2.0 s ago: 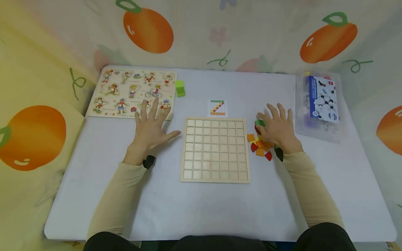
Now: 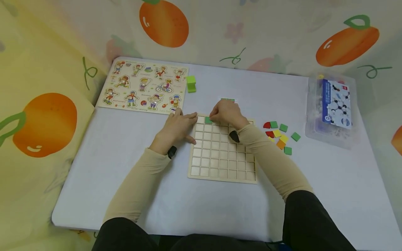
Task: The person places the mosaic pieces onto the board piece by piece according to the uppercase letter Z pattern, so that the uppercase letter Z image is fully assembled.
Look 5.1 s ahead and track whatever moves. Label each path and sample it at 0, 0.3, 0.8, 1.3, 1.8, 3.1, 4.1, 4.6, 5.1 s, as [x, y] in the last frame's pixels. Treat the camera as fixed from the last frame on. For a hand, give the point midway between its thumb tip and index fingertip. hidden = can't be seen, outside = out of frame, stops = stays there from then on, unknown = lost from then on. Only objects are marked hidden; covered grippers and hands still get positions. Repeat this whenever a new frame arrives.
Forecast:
green square tile: [274, 125] [274, 125] [274, 125] [275, 125] [259, 117] [217, 122] stops
green square tile: [283, 128] [283, 128] [283, 128] [283, 128] [283, 128] [283, 128] [284, 128] [264, 119] [225, 122]
right hand: [206, 119] [207, 117] [259, 118] [271, 125] [258, 116] [220, 119] [279, 127] [261, 118] [222, 121]

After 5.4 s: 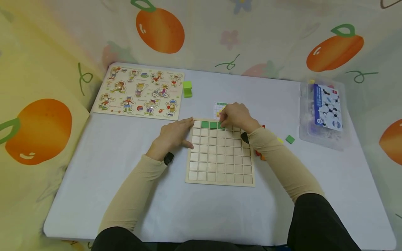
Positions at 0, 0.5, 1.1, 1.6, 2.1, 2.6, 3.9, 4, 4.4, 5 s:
green square tile: [290, 139] [290, 139] [290, 139] [290, 138] [265, 126] [229, 126] stops
right hand: [217, 125] [231, 125] [280, 134] [285, 138] [260, 123] [224, 124] [258, 125] [261, 128] [261, 136] [276, 147]

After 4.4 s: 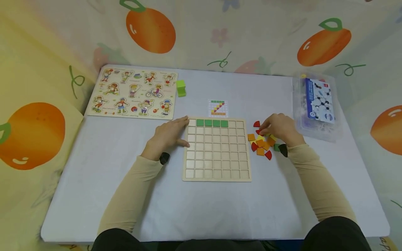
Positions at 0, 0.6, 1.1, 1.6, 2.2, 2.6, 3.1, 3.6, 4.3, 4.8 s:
green square tile: [277, 148] [277, 148] [279, 148] [240, 124] [232, 124] stops
red quarter-circle tile: [259, 132] [259, 132] [259, 132] [259, 132] [259, 132] [259, 132] [259, 132] [259, 132] [249, 130] [232, 132]
right hand: [256, 132] [271, 142] [276, 148] [238, 123] [228, 124] [234, 121] [264, 132] [257, 132] [245, 129] [229, 130]

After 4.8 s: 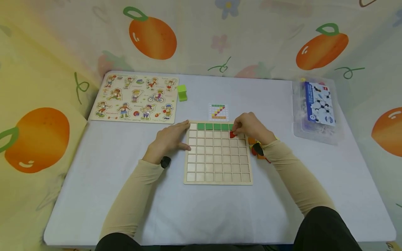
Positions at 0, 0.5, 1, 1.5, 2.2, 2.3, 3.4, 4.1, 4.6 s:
yellow square tile: [268, 135] [268, 135] [268, 135] [268, 136] [239, 131] [233, 132] [225, 134] stops
right hand: [230, 133] [228, 133] [256, 131] [263, 135] [237, 131] [231, 132] [228, 132] [251, 127] [246, 126]

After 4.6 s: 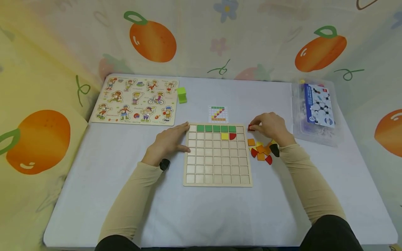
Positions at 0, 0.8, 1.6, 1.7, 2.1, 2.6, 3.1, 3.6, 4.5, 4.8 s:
red quarter-circle tile: [251, 129] [225, 144] stops
yellow square tile: [259, 144] hidden hidden hidden hidden [259, 144] [258, 144] [226, 138] [217, 143] [217, 143]
right hand: [245, 128] [223, 143] [225, 142] [230, 140] [246, 139] [255, 144] [255, 144] [223, 138] [212, 145] [226, 142]

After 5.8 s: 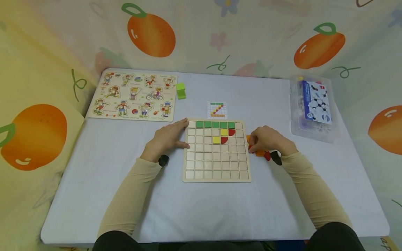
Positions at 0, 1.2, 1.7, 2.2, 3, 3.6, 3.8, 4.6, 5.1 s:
red quarter-circle tile: [251, 148] [223, 143] [216, 147] [216, 148] [216, 148] [216, 148] [216, 148] [216, 148] hidden
yellow square tile: [253, 146] [253, 146] [253, 146] [253, 146] [253, 146] [252, 147] [252, 147] [213, 144] [208, 148]
right hand: [247, 149] [218, 140] [212, 146] [210, 146] [244, 142] [247, 147] [248, 147] [210, 143] [203, 150]

